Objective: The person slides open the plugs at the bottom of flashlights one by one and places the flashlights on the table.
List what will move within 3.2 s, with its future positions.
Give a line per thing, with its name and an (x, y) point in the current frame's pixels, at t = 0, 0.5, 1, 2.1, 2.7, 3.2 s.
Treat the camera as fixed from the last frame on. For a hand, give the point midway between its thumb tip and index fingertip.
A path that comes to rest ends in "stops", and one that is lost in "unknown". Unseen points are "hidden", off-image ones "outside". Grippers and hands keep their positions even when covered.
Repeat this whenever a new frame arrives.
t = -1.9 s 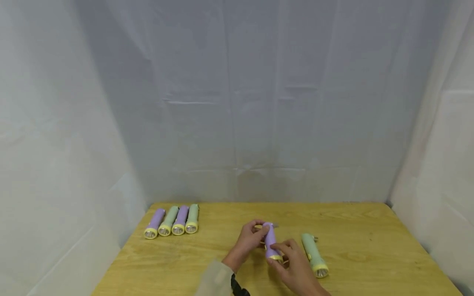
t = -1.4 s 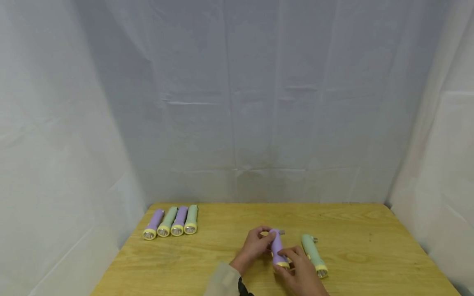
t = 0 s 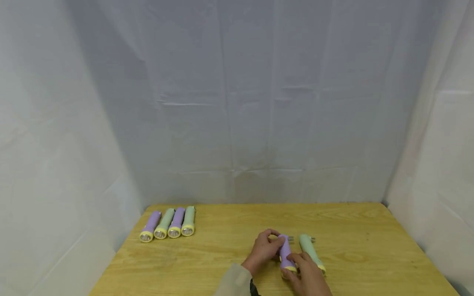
right hand: (276, 260) (278, 261) (280, 261) (285, 261) (286, 261) (287, 252)

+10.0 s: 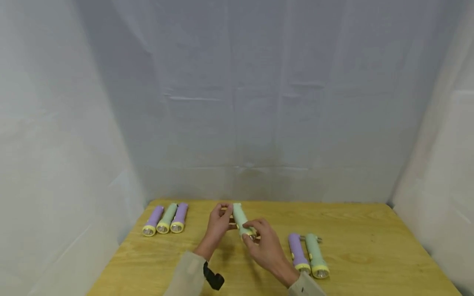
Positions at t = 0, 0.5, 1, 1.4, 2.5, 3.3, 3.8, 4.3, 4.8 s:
green flashlight: (241, 220) (244, 221) (247, 221) (248, 221) (248, 222) (252, 223) stops
left hand: (227, 204) (230, 202) (233, 202) (234, 203) (235, 204) (238, 204) stops
right hand: (237, 228) (240, 229) (243, 229) (244, 230) (244, 230) (247, 231) stops

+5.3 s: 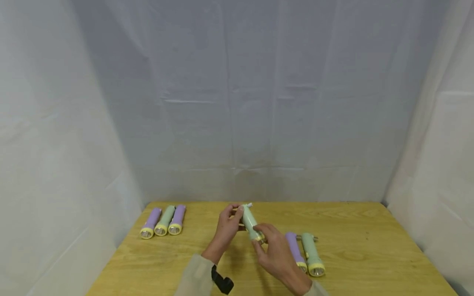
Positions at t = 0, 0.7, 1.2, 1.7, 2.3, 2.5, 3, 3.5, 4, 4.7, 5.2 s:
green flashlight: (251, 224) (251, 224) (252, 225) (255, 230) (260, 238) (263, 242) (268, 247) (270, 250) (272, 251) (274, 251) (277, 251)
left hand: (238, 204) (238, 205) (240, 206) (245, 211) (251, 219) (254, 223) (260, 228) (264, 233) (265, 234) (268, 233) (269, 232)
right hand: (247, 232) (246, 233) (247, 234) (249, 238) (252, 246) (254, 250) (258, 254) (261, 258) (263, 259) (265, 261) (269, 261)

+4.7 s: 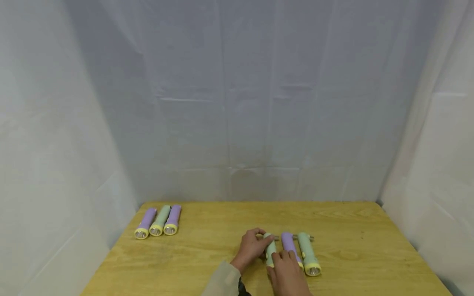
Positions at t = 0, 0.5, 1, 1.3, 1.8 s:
left hand: (264, 233) (265, 232) (265, 232) (264, 231) (256, 227)
right hand: (262, 261) (265, 261) (265, 261) (265, 259) (265, 248)

